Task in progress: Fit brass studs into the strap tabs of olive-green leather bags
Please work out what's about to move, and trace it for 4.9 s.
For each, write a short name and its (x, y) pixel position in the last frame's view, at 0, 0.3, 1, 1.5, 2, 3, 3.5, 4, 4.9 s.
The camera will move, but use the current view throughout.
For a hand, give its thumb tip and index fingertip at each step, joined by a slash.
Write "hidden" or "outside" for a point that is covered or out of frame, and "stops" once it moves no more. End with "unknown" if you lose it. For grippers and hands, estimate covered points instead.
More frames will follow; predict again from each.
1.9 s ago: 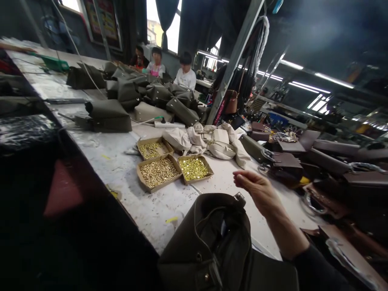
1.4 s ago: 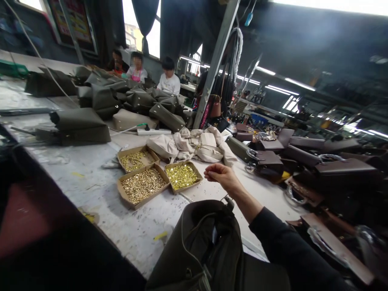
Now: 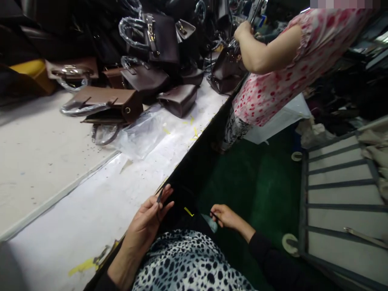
thin olive leather strap: (185, 194) (201, 196) hidden hidden hidden hidden hidden hidden hidden
left hand: (160, 203)/(160, 210) (169, 209)/(171, 214) outside unknown
right hand: (211, 208)/(214, 210) (234, 162)/(231, 160) (185, 197)/(182, 190) unknown

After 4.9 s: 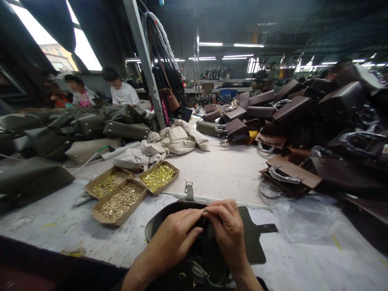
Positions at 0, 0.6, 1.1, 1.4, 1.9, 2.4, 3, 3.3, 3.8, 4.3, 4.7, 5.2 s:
olive-green leather bag: (199, 255) (186, 254) (187, 255) (192, 258) (198, 261) (199, 257) (197, 256) (197, 255) (195, 253) (196, 253) (195, 253) (197, 256)
thin olive leather strap: hidden hidden hidden (149, 257) (154, 261) (153, 268) (152, 267) stops
left hand: (198, 228)/(208, 218) (180, 206)/(179, 207) (183, 206)/(186, 208) (189, 201)/(180, 209) (186, 202)/(181, 211) (190, 203)/(187, 212) (190, 204)/(186, 212) (191, 203)/(186, 212) (190, 203)/(182, 213) (191, 203)/(185, 212) (189, 201)/(186, 211) (189, 212)/(189, 212)
right hand: (209, 211)/(206, 214) (187, 229)/(189, 231) (192, 218)/(191, 221) (192, 214)/(191, 216) (190, 217)/(187, 219) (194, 212)/(190, 213) (195, 211)/(193, 213) (194, 211)/(192, 213) (195, 209)/(196, 212) (194, 208)/(200, 206) (194, 208)/(195, 202) (194, 207)/(195, 205)

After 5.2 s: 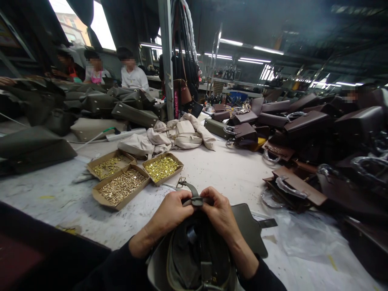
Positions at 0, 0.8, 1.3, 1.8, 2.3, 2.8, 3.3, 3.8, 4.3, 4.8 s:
olive-green leather bag: (194, 252) (199, 243) (195, 239) (197, 238) (202, 242) (203, 242) (205, 239) (200, 236) (195, 236) (198, 234)
thin olive leather strap: (152, 259) (164, 240) (169, 235) (176, 237) (175, 239) (174, 240) (183, 231) (177, 230) (173, 232) (188, 226)
left hand: (196, 207)/(195, 208) (196, 202)/(194, 201) (189, 200)/(191, 199) (196, 196)/(196, 197) (200, 199)/(199, 196) (202, 196)/(195, 196) (201, 193)/(194, 194) (191, 196)/(189, 196) (191, 194)/(188, 194) (196, 191)/(193, 195)
right hand: (200, 204)/(201, 201) (198, 195)/(198, 196) (193, 190)/(195, 195) (198, 188)/(201, 193) (203, 195)/(201, 190) (203, 200)/(200, 191) (200, 197)/(200, 192) (193, 198)/(196, 192) (191, 197)/(194, 193) (197, 196)/(201, 191)

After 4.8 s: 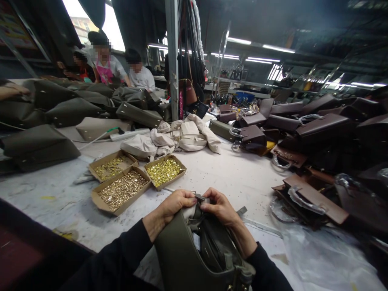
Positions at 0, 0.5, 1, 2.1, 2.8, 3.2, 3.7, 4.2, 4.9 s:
olive-green leather bag: (200, 252) (193, 240) (188, 239) (177, 269) (178, 232) (167, 225) (170, 226) (179, 249) (234, 285)
thin olive leather strap: (189, 242) (178, 236) (177, 237) (144, 280) hidden hidden hidden hidden hidden
small brass stud cap: hidden hidden hidden hidden hidden hidden hidden (138, 180) (210, 230)
left hand: (199, 202)/(195, 204) (188, 201)/(187, 205) (189, 201)/(189, 201) (176, 219)/(180, 212) (188, 232)/(189, 227) (200, 230)/(196, 233) (203, 221)/(199, 230) (181, 233)/(186, 230) (202, 240)/(208, 243)
right hand: (201, 208)/(204, 200) (193, 207)/(196, 200) (192, 203)/(195, 201) (188, 220)/(183, 220) (162, 179)/(165, 178) (126, 198)/(123, 198) (122, 197)/(118, 201) (134, 183)/(143, 180) (212, 228)/(208, 225)

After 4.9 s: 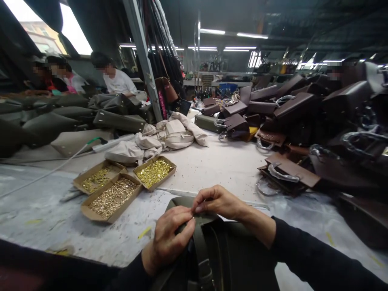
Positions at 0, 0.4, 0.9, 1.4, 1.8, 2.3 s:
olive-green leather bag: (218, 255) (221, 252) (220, 253) (220, 258) (221, 262) (220, 263)
left hand: (189, 225)/(194, 226) (192, 228)/(199, 229) (192, 230)/(199, 233) (193, 226)/(194, 229) (193, 229)/(189, 230) (193, 229)/(189, 231)
right hand: (194, 211)/(193, 211) (198, 216)/(196, 217) (195, 219)/(193, 222) (195, 225)/(193, 226) (191, 227)/(199, 227) (192, 226)/(196, 226)

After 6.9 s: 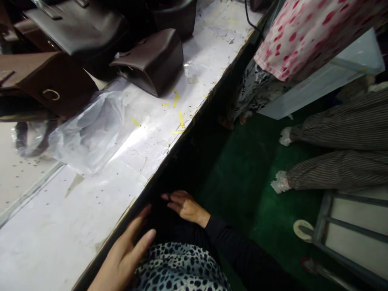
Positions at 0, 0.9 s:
left hand: (152, 227)/(153, 209) outside/(176, 272)
right hand: (166, 206)/(160, 200) (205, 179)/(200, 177)

